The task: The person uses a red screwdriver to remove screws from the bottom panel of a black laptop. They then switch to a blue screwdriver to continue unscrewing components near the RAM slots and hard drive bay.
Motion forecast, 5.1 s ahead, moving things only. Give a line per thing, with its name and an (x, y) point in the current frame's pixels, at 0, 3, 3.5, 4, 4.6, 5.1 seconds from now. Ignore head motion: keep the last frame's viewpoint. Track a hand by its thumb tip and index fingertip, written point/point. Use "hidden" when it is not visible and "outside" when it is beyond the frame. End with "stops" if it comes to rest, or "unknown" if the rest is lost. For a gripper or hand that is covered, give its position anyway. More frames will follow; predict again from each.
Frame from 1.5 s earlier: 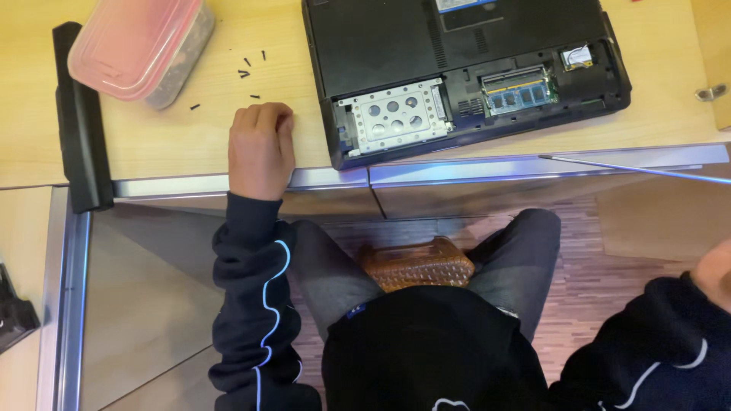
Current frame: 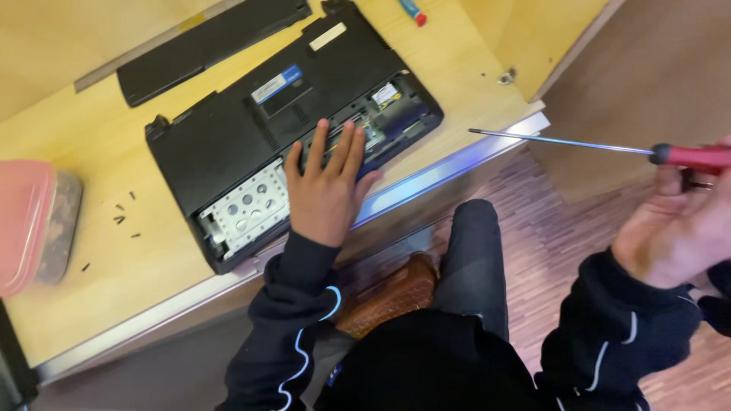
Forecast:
red-handled screwdriver: (651, 153) hidden (462, 43) (434, 56) (443, 16) (446, 13)
left hand: (378, 171)/(361, 131) (420, 137)/(422, 120) (443, 64)/(447, 16) (467, 51)/(450, 21) (461, 30)/outside (457, 32)/outside

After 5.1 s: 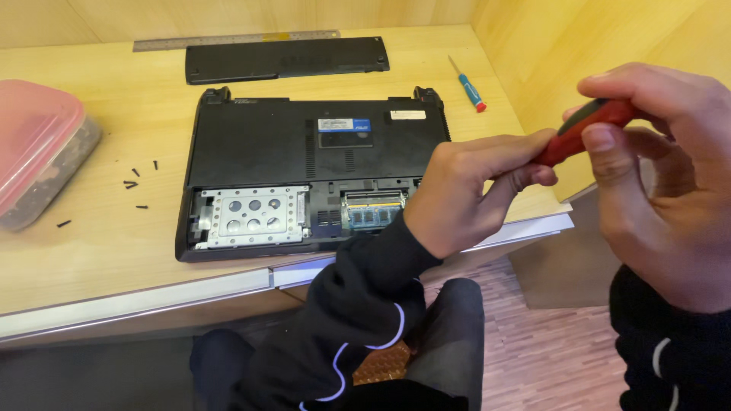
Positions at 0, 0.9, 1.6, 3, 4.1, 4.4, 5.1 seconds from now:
red-handled screwdriver: (546, 155) (551, 164) (530, 169) (523, 171) (538, 166) (554, 176) (551, 189)
left hand: (542, 172)/(561, 134) (455, 219)/(466, 220) (460, 214)/(475, 206) (433, 191)/(416, 147) stops
right hand: (596, 126)/(598, 85) (631, 110)/(622, 81) (591, 135)/(594, 95) (566, 122)/(582, 88) (558, 143)/(574, 150) (539, 179)/(607, 171) (557, 195)/(582, 166)

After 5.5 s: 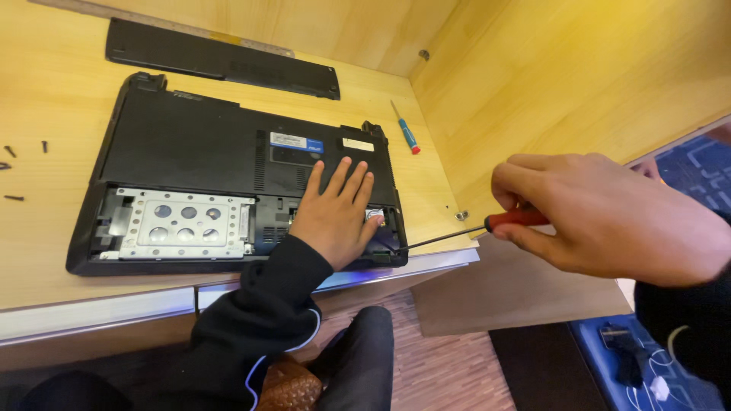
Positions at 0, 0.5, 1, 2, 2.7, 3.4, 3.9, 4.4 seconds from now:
red-handled screwdriver: (492, 224) (487, 227) (493, 214) (485, 212) (471, 219) (467, 217) (473, 222) (482, 222)
left hand: (383, 217)/(372, 173) (385, 217)/(373, 174) (385, 241)/(409, 238) (376, 246)/(409, 247) (373, 246)/(403, 244) (374, 245)/(402, 247) (374, 240)/(402, 245) (375, 237)/(403, 245)
right hand: (494, 226)/(528, 218) (495, 235)/(511, 223) (502, 226)/(497, 217) (494, 221)/(496, 220) (472, 209)/(536, 222) (467, 214)/(520, 217) (461, 246)/(516, 222) (472, 239)/(526, 221)

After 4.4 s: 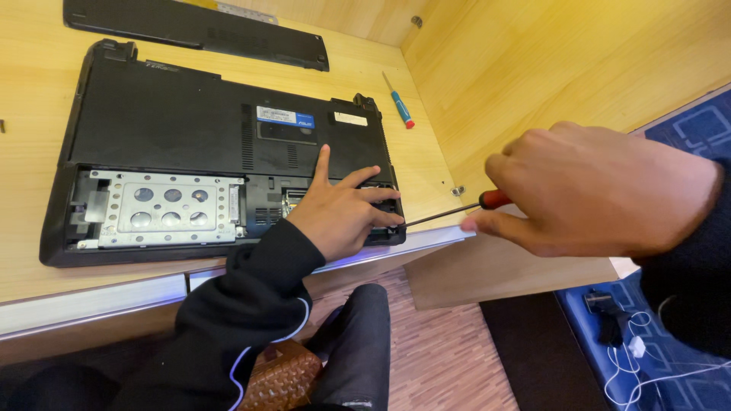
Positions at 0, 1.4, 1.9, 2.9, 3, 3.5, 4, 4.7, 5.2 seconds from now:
red-handled screwdriver: (485, 201) (476, 198) (476, 201) (485, 202) (500, 197) (516, 203) (512, 203) (504, 201) (500, 201)
right hand: (475, 219)/(531, 198) (474, 187)/(546, 198) (480, 192)/(532, 197) (481, 219)/(526, 214) (491, 214)/(539, 208) (511, 218)/(543, 214) (507, 217)/(543, 213) (496, 217)/(534, 210) (495, 219)/(527, 209)

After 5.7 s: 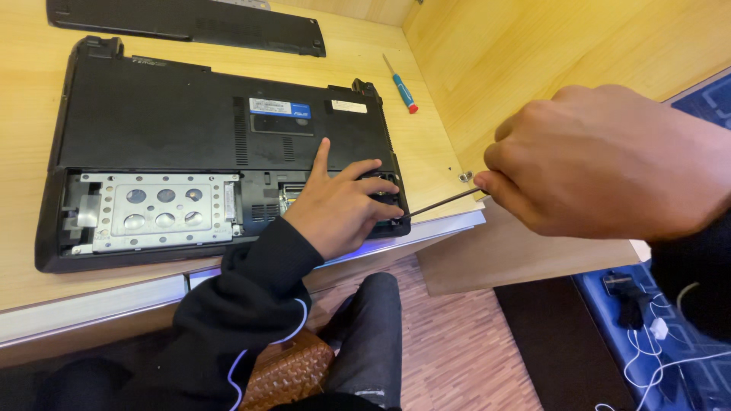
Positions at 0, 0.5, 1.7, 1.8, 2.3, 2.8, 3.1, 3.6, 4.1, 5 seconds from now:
red-handled screwdriver: (479, 188) (437, 210) (485, 189) (482, 193) (484, 185) (430, 216) (476, 195) (467, 161) (484, 133) (483, 140)
left hand: (375, 215)/(400, 218) (378, 214)/(398, 221) (376, 213)/(398, 219) (378, 213)/(399, 218) (378, 212)/(400, 218) (419, 225)/(434, 204) (453, 209)/(459, 206) (456, 196)/(446, 189) (480, 164)/(483, 137) (518, 155)/(468, 140)
right hand: (479, 176)/(550, 186) (561, 187)/(500, 205) (487, 196)/(518, 183) (492, 197)/(505, 180) (481, 191)/(526, 180) (493, 177)/(507, 207) (493, 189)/(507, 175) (483, 150)/(491, 116) (475, 124)/(509, 92) (491, 133)/(534, 59)

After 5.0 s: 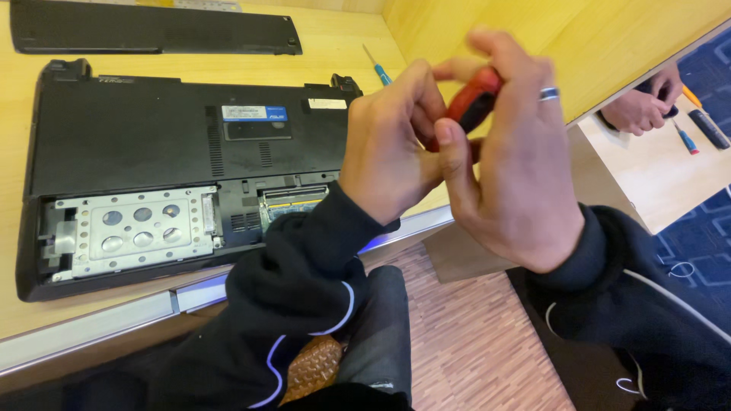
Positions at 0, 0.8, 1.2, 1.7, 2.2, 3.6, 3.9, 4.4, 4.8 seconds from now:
red-handled screwdriver: (445, 128) (438, 138) (435, 142) (451, 147) (463, 147) (455, 137) (443, 148) (457, 149) (466, 156)
left hand: (485, 140)/(431, 129) (467, 161)/(466, 122) (465, 154)/(426, 138) (477, 169)/(468, 155) (464, 162)/(476, 154) (462, 159)/(475, 149) (471, 151)/(433, 138) (479, 169)/(461, 168) (494, 179)/(491, 160)
right hand: (454, 120)/(485, 37) (472, 96)/(459, 43) (441, 126)/(447, 70) (508, 147)/(457, 67) (510, 132)/(483, 62) (510, 128)/(440, 84) (454, 114)/(463, 67) (487, 120)/(483, 114) (500, 138)/(527, 120)

